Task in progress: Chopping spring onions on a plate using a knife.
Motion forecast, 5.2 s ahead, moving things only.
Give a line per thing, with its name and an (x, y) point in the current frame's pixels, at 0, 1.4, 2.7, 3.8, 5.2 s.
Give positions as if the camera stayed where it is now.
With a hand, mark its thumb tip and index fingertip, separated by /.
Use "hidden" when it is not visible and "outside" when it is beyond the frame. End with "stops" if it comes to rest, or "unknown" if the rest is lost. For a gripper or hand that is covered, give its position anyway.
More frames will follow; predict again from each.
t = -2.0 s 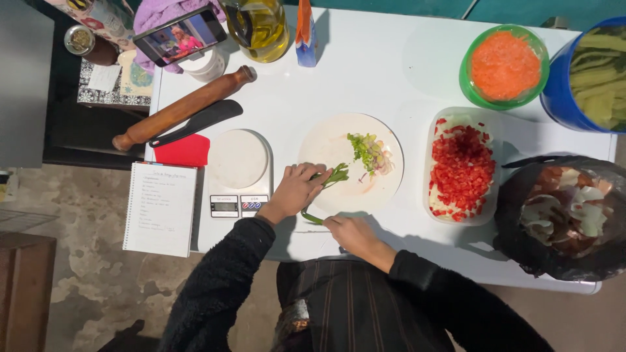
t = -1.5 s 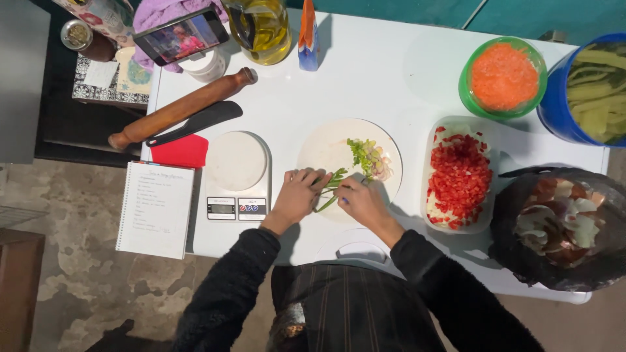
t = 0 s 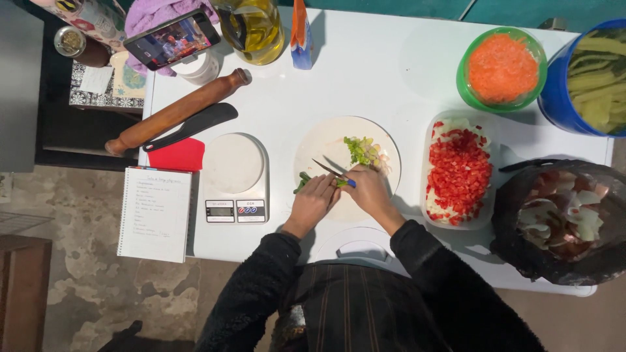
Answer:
small knife with blue handle: (337, 175) (351, 181) (347, 182) (354, 190) (356, 192)
right hand: (341, 189)/(345, 179) (361, 207)/(358, 187) (355, 200)/(347, 182) (360, 212)/(352, 192) (364, 213)/(355, 195)

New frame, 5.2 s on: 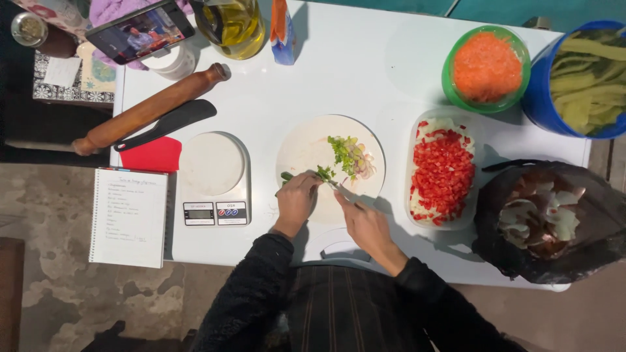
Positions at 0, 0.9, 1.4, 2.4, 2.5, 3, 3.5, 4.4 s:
small knife with blue handle: (339, 189) (338, 187) (336, 187) (340, 193) (334, 190) (334, 194) (326, 186) (327, 188)
right hand: (348, 210)/(339, 191) (344, 206)/(333, 185) (353, 207)/(341, 186) (354, 213)/(342, 194) (349, 211)/(340, 193) (352, 215)/(339, 194) (339, 206)/(327, 185) (339, 208)/(327, 187)

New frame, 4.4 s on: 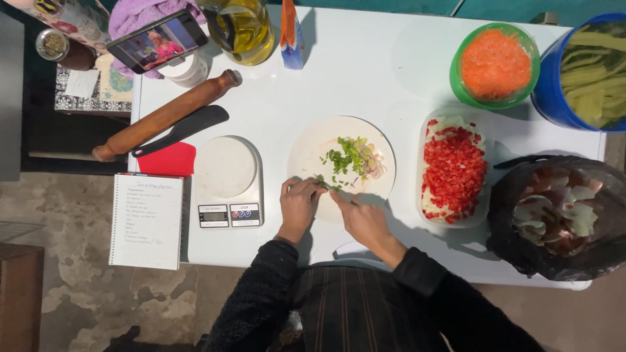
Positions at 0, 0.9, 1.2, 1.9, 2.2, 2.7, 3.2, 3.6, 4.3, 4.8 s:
small knife with blue handle: (334, 191) (339, 175) (349, 195) (356, 180) (350, 179) (356, 179) (345, 174) (351, 185) (352, 184) (345, 182)
bunch of spring onion stalks: (308, 186) (314, 190) (315, 191) (329, 172) (327, 172) (326, 172) stops
left hand: (325, 189)/(321, 189) (324, 194)/(321, 193) (324, 195)/(321, 194) (341, 176)/(337, 175) (340, 175)/(335, 176) (336, 178)/(336, 175) stops
right hand: (346, 210)/(334, 189) (350, 192)/(339, 179) (364, 209)/(352, 194) (367, 199)/(360, 181) (361, 199)/(352, 179) (369, 202)/(360, 182) (356, 194)/(345, 174) (367, 209)/(355, 188) (366, 207)/(356, 186) (361, 202)/(347, 181)

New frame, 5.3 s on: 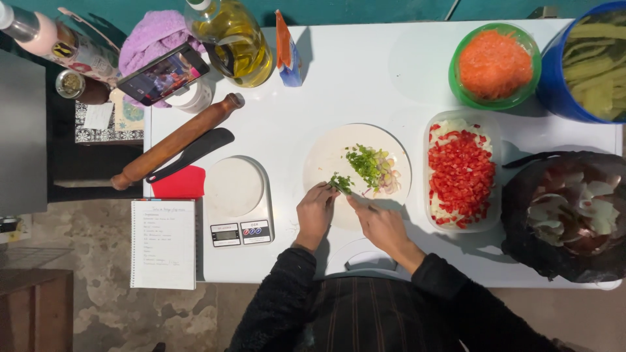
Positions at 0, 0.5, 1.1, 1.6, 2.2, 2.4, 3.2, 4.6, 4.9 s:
small knife with blue handle: (348, 195) (352, 193) (357, 190) (363, 197) (355, 192) (366, 203) (361, 203) (346, 192) (351, 195)
left hand: (335, 192)/(333, 190) (339, 192)/(337, 190) (351, 189)/(345, 187) (351, 190)/(345, 186) (346, 195)/(345, 189) (345, 193)/(344, 186) (345, 192)/(341, 191) (340, 195)/(338, 196) (340, 194)/(338, 196)
right hand: (362, 213)/(350, 194) (369, 214)/(357, 196) (370, 212)/(360, 191) (380, 222)/(370, 202) (372, 212)/(358, 191) (387, 227)/(373, 206) (382, 228)/(367, 206) (363, 212)/(348, 191) (371, 215)/(356, 195)

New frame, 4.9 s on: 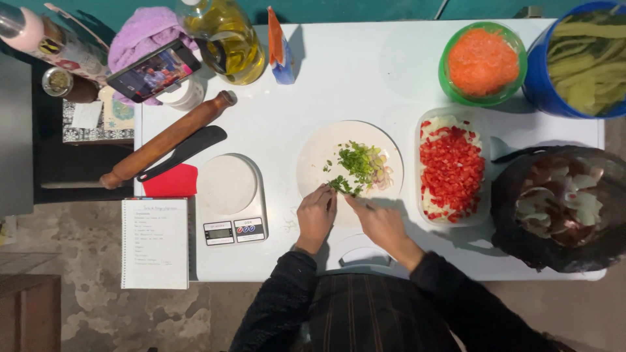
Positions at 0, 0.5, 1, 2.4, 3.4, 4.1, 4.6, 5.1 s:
small knife with blue handle: (345, 194) (355, 193) (355, 196) (352, 199) (335, 186) (337, 190) (345, 198) (346, 199)
right hand: (364, 212)/(350, 193) (371, 201)/(359, 187) (367, 215)/(360, 195) (372, 221)/(356, 199) (354, 207)/(339, 187) (356, 210)/(339, 190) (364, 219)/(350, 199) (365, 219)/(349, 198)

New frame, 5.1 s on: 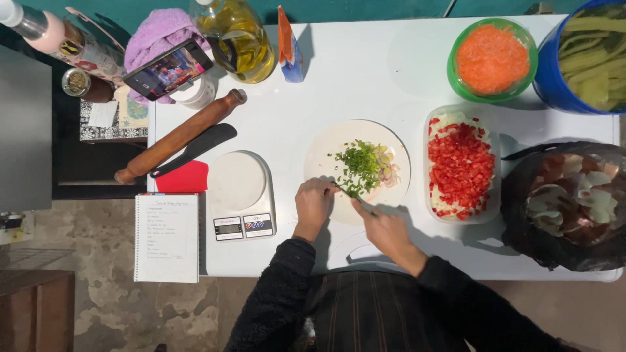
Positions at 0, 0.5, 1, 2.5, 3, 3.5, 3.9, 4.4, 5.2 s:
small knife with blue handle: (352, 197) (342, 190) (350, 188) (344, 193) (348, 199) (346, 194) (353, 201) (352, 191) (372, 191)
left hand: (337, 189)/(332, 190) (338, 189)/(328, 190) (331, 193)/(332, 188) (330, 188)/(327, 186) (331, 189)/(326, 188) (332, 190)/(324, 189) (332, 190)/(325, 188) (319, 197)/(323, 185) (352, 214)/(371, 187)
right hand: (371, 217)/(355, 196) (358, 210)/(344, 191) (367, 206)/(354, 186) (357, 214)/(347, 196) (371, 219)/(350, 197) (357, 209)/(347, 192) (374, 219)/(356, 200) (366, 216)/(356, 190) (380, 205)/(386, 174)

